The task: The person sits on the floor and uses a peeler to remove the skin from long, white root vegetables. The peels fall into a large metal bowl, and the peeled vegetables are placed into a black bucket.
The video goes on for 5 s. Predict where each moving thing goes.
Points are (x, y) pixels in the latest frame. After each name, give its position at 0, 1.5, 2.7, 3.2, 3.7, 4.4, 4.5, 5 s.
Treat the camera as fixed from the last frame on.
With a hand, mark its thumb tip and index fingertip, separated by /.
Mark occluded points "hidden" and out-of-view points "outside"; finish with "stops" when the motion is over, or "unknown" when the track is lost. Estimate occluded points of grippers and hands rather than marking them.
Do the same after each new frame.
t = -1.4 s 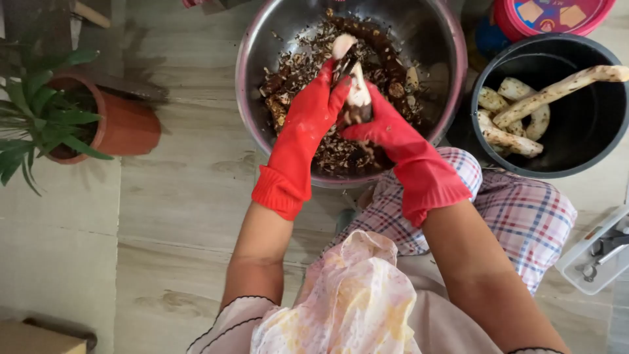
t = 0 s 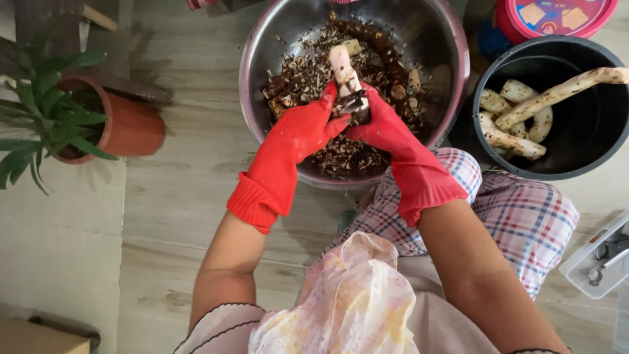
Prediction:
long root vegetable (yam): (349, 88) (356, 102) (361, 109) (361, 106) (370, 102) (372, 99) (371, 108) (374, 102)
yellow-handled peeler: (348, 104) (338, 90) (344, 91) (332, 97) (363, 103) (364, 102) (348, 83) (365, 113)
left hand: (345, 120)/(330, 85) (341, 103)/(338, 73) (345, 110)/(337, 76) (321, 85)/(334, 79) (367, 122)/(350, 80) (369, 118)/(351, 80) (366, 91)/(348, 74) (364, 128)/(352, 88)
right hand: (339, 137)/(347, 85) (335, 146)/(343, 94) (340, 141)/(348, 96) (377, 83)/(349, 91) (371, 70)/(372, 88) (370, 66)/(367, 86) (376, 78)/(364, 85) (386, 80)/(367, 81)

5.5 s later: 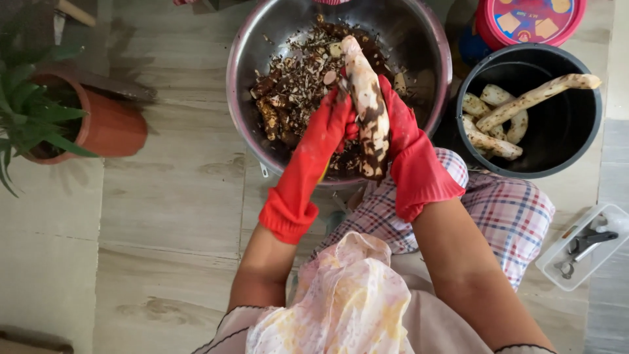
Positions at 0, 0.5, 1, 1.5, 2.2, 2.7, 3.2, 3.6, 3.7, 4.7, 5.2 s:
yellow-handled peeler: (342, 94) (358, 94) (364, 130) (358, 98) (368, 94) (364, 116) (360, 115) (357, 84) (351, 88) (352, 94) (354, 119)
left hand: (345, 99)/(342, 92) (364, 104)/(354, 82) (369, 148)/(357, 101) (362, 108)/(354, 80) (370, 105)/(352, 77) (368, 125)/(356, 92) (360, 129)/(351, 94) (363, 97)/(353, 70) (354, 95)/(346, 78) (356, 103)/(342, 73) (351, 127)/(349, 96)
right hand: (383, 79)/(374, 84) (383, 75)/(383, 83) (391, 74)/(389, 83) (389, 81)/(372, 87) (389, 79)/(369, 90) (376, 86)/(373, 76) (379, 85)/(372, 79) (379, 86)/(372, 80) (379, 89)/(370, 84) (362, 101)/(354, 86) (376, 87)/(364, 77)

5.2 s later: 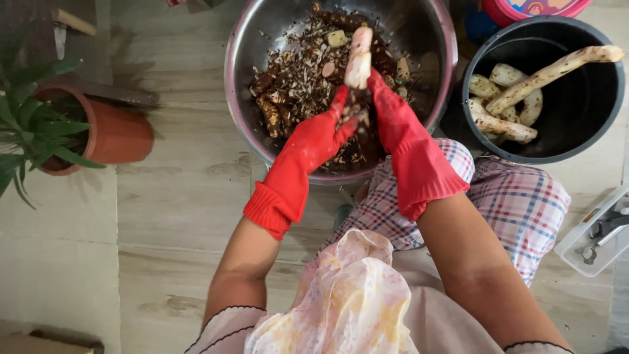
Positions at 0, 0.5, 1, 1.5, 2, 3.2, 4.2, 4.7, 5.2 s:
yellow-handled peeler: (351, 111) (347, 105) (342, 127) (354, 112) (347, 120) (361, 121) (355, 108) (353, 108) (319, 93)
left hand: (347, 120)/(345, 88) (354, 117)/(342, 80) (340, 142)/(337, 100) (357, 127)/(344, 92) (354, 133)/(347, 94) (366, 131)/(351, 99) (357, 119)/(348, 94) (355, 121)/(347, 77) (331, 97)/(323, 73)
right hand: (372, 76)/(360, 67) (368, 75)/(351, 98) (360, 84)/(351, 78) (368, 81)/(354, 72) (373, 79)/(360, 90) (369, 87)/(369, 86) (366, 86)/(370, 99) (372, 86)/(364, 102) (345, 86)/(356, 78)

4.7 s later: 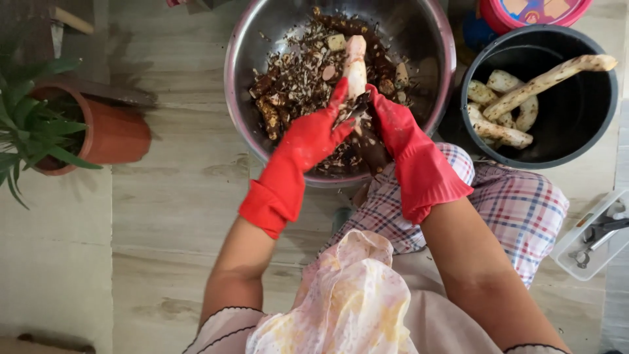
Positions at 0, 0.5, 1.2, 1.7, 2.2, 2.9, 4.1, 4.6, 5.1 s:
long root vegetable (yam): (359, 98) (357, 103) (377, 92) (384, 83) (350, 108) (365, 96) (365, 101) stops
yellow-handled peeler: (352, 110) (319, 95) (306, 169) (340, 177) (287, 110) (362, 114) (356, 111) (354, 106) (331, 72)
left hand: (354, 123)/(347, 79) (331, 98)/(323, 75) (320, 143)/(296, 125) (340, 130)/(352, 143) (309, 77)/(296, 40) (359, 127)/(348, 118) (354, 118)/(343, 110) (356, 112)/(345, 105) (339, 81)/(327, 84)
right hand: (371, 88)/(363, 104) (345, 87)/(355, 80) (397, 78)/(369, 84) (412, 84)/(385, 71) (377, 109)/(354, 98) (347, 127)/(358, 87) (342, 131)/(363, 91) (345, 128)/(363, 92) (346, 125)/(369, 95)

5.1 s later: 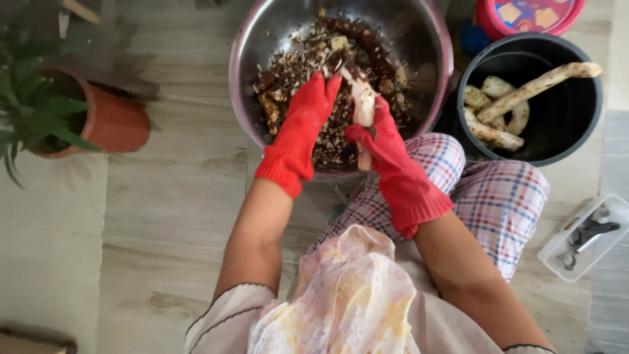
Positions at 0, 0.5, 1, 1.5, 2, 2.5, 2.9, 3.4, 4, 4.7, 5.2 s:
long root vegetable (yam): (363, 104) (360, 106) (358, 111) (356, 117) (359, 114) (364, 109) (359, 118) (359, 112) (363, 107) (363, 102) (362, 98)
yellow-handled peeler: (332, 71) (329, 76) (335, 77) (313, 74) (328, 72) (341, 118) (322, 89) (338, 102) (349, 125) (344, 99) (346, 121)
left hand: (340, 80)/(327, 83) (339, 84)/(326, 84) (340, 86)/(327, 60) (318, 88)/(303, 63) (333, 86)/(323, 58) (346, 128)/(342, 105) (337, 93)/(322, 79) (344, 112)/(332, 97) (350, 137)/(352, 117) (361, 105)/(353, 112) (352, 134)/(348, 115)
right hand: (345, 123)/(368, 96) (339, 130)/(360, 100) (348, 139)/(359, 100) (347, 145)/(356, 105) (351, 141)/(366, 103) (352, 129)/(370, 101) (347, 133)/(365, 104) (345, 134)/(365, 101) (377, 96)/(368, 108) (379, 95)/(361, 109) (357, 137)/(374, 99)

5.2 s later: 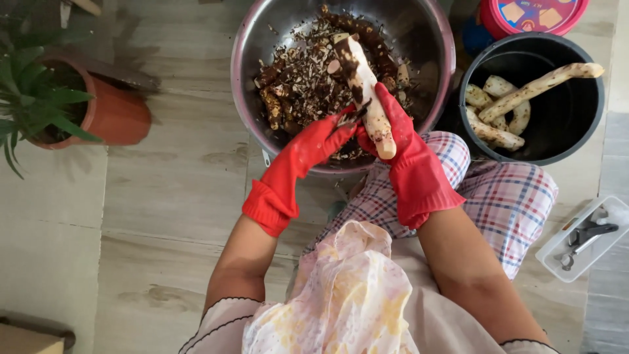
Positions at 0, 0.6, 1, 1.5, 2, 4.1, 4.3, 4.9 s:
yellow-handled peeler: (351, 117) (350, 115) (350, 99) (343, 98) (348, 94) (349, 80) (347, 80) (351, 107)
left hand: (357, 130)/(353, 111) (352, 125)/(355, 113) (355, 112)/(348, 86) (350, 101)/(354, 96) (356, 110)/(351, 98) (357, 88)/(359, 85) (354, 97)/(353, 74) (348, 121)/(340, 93)
right hand: (361, 134)/(379, 96) (388, 84)/(368, 102) (386, 89)/(362, 104) (387, 92)/(363, 94) (376, 72)/(360, 88) (385, 151)/(379, 120) (383, 77)/(370, 74) (357, 87)/(349, 84)

